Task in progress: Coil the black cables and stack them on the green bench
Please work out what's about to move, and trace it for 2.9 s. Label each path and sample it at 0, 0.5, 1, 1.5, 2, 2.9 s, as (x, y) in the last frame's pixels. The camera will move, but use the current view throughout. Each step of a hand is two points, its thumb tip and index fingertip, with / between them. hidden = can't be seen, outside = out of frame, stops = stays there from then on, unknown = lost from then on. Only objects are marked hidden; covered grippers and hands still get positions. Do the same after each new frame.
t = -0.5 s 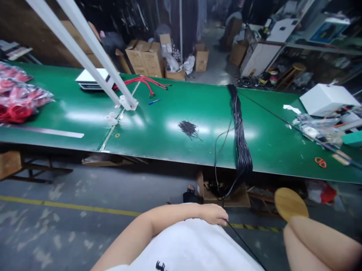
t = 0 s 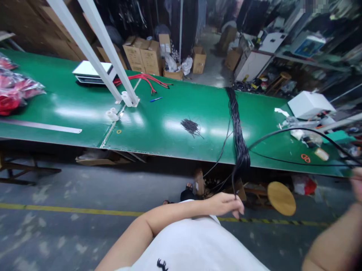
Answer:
black cable: (294, 129) (286, 172) (233, 168) (255, 140) stops
left hand: (244, 208)/(242, 219) (278, 189)/(286, 198) (219, 176)/(216, 177) (219, 110)/(217, 109) (229, 98)/(225, 90) (231, 96)/(230, 93)

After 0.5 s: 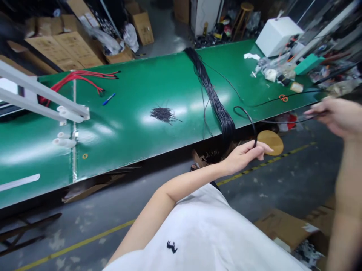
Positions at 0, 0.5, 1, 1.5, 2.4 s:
black cable: (271, 120) (224, 136) (237, 99) stops
left hand: (265, 147)/(274, 152) (212, 151)/(211, 153) (190, 82)/(187, 82) (196, 63)/(188, 54) (197, 59)/(195, 55)
right hand: (322, 96)/(306, 111) (235, 138)/(234, 141) (232, 118)/(233, 118) (209, 112)/(216, 102) (211, 112)/(216, 103)

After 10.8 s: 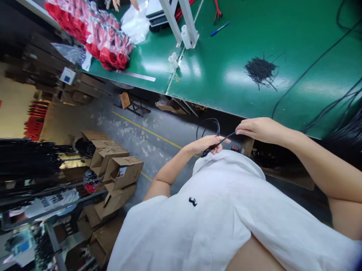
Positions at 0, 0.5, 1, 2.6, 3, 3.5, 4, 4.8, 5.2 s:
black cable: (214, 137) (181, 133) (177, 160) (192, 117) (224, 122) (164, 143) (202, 160) (246, 170) (266, 159)
left hand: (222, 137)/(229, 143) (169, 127)/(175, 117) (167, 164)/(178, 155) (175, 126)/(189, 117) (230, 130)/(234, 132) (163, 131)/(171, 123) (197, 145)/(203, 154) (222, 141)/(230, 151) (273, 155)/(273, 161)
right hand: (236, 130)/(236, 133) (268, 115)/(268, 107) (273, 88)/(273, 93) unknown

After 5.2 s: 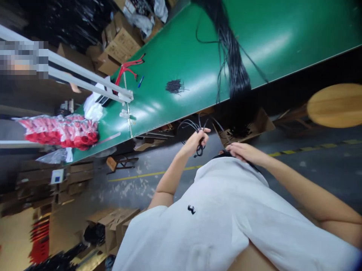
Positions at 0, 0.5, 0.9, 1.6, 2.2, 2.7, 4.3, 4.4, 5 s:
black cable: (198, 134) (229, 116) (286, 69) (342, 2) (343, 1) (343, 1) hidden hidden hidden
black cable: hidden hidden hidden (213, 83) (213, 83) (219, 91) (210, 161) (211, 164) (177, 174)
left hand: (204, 128)/(210, 132) (227, 118)/(228, 119) (299, 68)/(291, 77) (248, 130)/(246, 132) (229, 122)/(225, 121) (227, 116)/(223, 115) (213, 169)/(220, 169) (212, 165)/(220, 165) (174, 184)/(177, 180)
right hand: (229, 147)/(226, 149) (234, 139)/(228, 133) (271, 120)/(267, 116) (328, 29)/(342, 14) (271, 112)/(270, 113) (270, 149)/(265, 150) unknown

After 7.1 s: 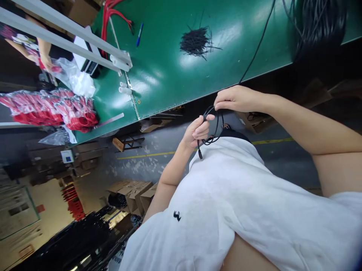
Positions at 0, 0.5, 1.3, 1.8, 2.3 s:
black cable: (212, 125) (215, 117) (218, 118) (217, 122) (218, 121)
left hand: (200, 114)/(211, 118) (204, 108)/(218, 107) (211, 120)/(218, 128) (213, 117)/(226, 116) (208, 117)/(219, 113)
right hand: (216, 107)/(215, 111) (222, 108)/(213, 94) (221, 97)/(211, 95) (224, 107)/(223, 113) (276, 25)/(278, 35)

